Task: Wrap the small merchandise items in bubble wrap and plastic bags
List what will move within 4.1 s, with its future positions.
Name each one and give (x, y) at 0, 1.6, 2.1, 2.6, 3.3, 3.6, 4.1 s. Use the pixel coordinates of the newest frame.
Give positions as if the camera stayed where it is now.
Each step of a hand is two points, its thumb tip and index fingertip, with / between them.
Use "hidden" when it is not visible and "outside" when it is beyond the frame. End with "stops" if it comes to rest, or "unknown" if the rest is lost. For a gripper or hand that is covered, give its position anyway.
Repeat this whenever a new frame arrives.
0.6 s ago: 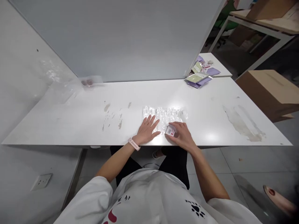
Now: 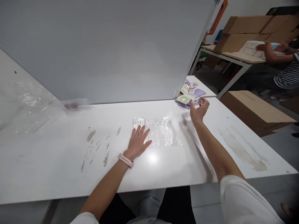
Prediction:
clear air-column wrap sheet: (156, 132) (157, 128) (136, 137) (97, 146) (56, 153) (55, 153) (48, 139)
large clear plastic bag: (76, 105) (76, 105) (76, 105) (76, 105) (80, 107) (83, 116) (137, 138)
packet of pink round badges: (71, 106) (71, 106) (71, 106) (71, 106) (74, 110) (77, 116) (145, 137)
left hand: (151, 140)/(149, 130) (151, 139)/(149, 128) (130, 149)/(129, 137) (110, 156)/(109, 143) (58, 166)/(61, 156) (58, 166)/(61, 156) (53, 145)/(51, 141)
right hand: (191, 102)/(200, 98) (183, 88)/(180, 87) (159, 120)/(159, 117) (121, 131)/(119, 130) (74, 111)/(74, 102) (82, 118)/(84, 117) (146, 145)/(150, 144)

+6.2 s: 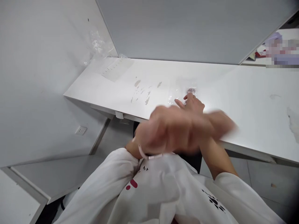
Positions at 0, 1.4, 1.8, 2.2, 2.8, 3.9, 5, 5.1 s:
large clear plastic bag: (183, 92) (200, 100) (204, 105) (207, 108) (212, 111) (211, 115) (191, 102) (191, 102)
packet of pink round badges: (191, 93) (201, 98) (199, 101) (186, 103) (177, 101) (190, 92) hidden hidden
left hand: (165, 89)/(173, 114) (201, 113)/(201, 102) (197, 114)/(197, 100) (184, 117)/(182, 98) (174, 117)/(174, 98) (169, 117)/(172, 100) (155, 110)/(159, 97) (156, 110)/(159, 97)
right hand: (177, 101)/(184, 99) (221, 107)/(226, 99) (193, 116)/(194, 108) (252, 114)/(258, 104) (171, 112)/(168, 107) (182, 97)/(179, 92) unknown

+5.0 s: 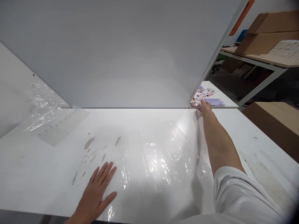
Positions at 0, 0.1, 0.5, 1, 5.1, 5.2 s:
large clear plastic bag: (159, 167) (159, 167) (150, 171) (133, 182) hidden hidden
clear plastic bag: hidden hidden hidden hidden (52, 115) (56, 121)
left hand: (114, 188)/(116, 169) (115, 188)/(116, 168) (118, 192)/(118, 168) (88, 194)/(75, 175) (55, 112)/(56, 113) (56, 120)/(58, 120)

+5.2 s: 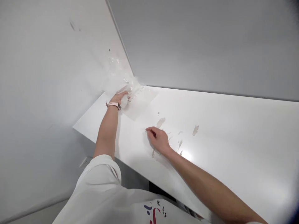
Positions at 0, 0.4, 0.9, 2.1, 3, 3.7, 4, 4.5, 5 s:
clear plastic bag: (128, 93) (180, 128) (283, 175) (291, 200) (241, 159) (251, 159) (250, 158) (244, 157) (238, 153)
packet of tan round badges: hidden (181, 135) (292, 171) (292, 182) (265, 160) (291, 170) (281, 167) (271, 154) (264, 158)
left hand: (129, 92)/(129, 92) (179, 130)/(186, 125) outside/(282, 167) outside/(289, 202) (222, 152)/(225, 134) (208, 146)/(214, 130) (206, 145)/(213, 129) (218, 140)/(225, 122) (298, 196)/(265, 151)
right hand: (150, 131)/(146, 131) (192, 127)/(187, 129) outside outside/(275, 172) (261, 185)/(255, 160) outside (269, 180)/(281, 162) (293, 188)/(278, 161) (294, 186)/(279, 159)

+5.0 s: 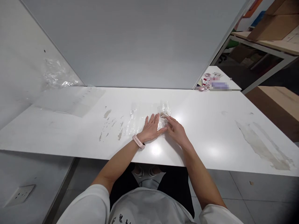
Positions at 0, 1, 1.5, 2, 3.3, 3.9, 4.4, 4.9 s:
clear plastic bag: (149, 119) (155, 123) (155, 123) (156, 124) (156, 123) (160, 127) stops
packet of tan round badges: (164, 119) (162, 125) (155, 119) (158, 117) (165, 116) (202, 105) (221, 92) (211, 93)
left hand: (167, 128)/(161, 114) (168, 130)/(165, 115) (160, 122)/(153, 106) (150, 116)/(152, 109) (161, 125)/(159, 112) (148, 117)/(155, 113) stops
right hand: (168, 125)/(163, 116) (187, 121)/(189, 108) (151, 121)/(153, 109) (156, 120)/(156, 114) (164, 116)/(163, 112) (205, 98)/(201, 100) (221, 89)/(223, 87) unknown

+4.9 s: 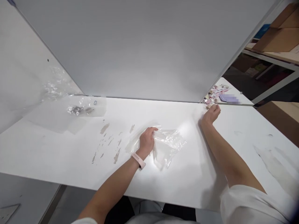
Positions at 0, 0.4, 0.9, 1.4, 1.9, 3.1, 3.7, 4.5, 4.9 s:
clear air-column wrap sheet: (70, 119) (70, 119) (70, 119) (70, 119) (70, 119) (70, 119) (70, 119) (151, 120) (149, 123)
clear plastic bag: (163, 146) (150, 147) (113, 150) (113, 151) (114, 162) (112, 160) (105, 149) (153, 138) (153, 132)
packet of tan round badges: (220, 108) (210, 109) stops
clear bag with dark merchandise: (86, 108) (86, 108) (87, 109) (108, 112) (124, 114) (175, 136) (202, 138) stops
left hand: (149, 134)/(157, 131) (150, 140)/(156, 140) (77, 123)/(80, 113) unknown

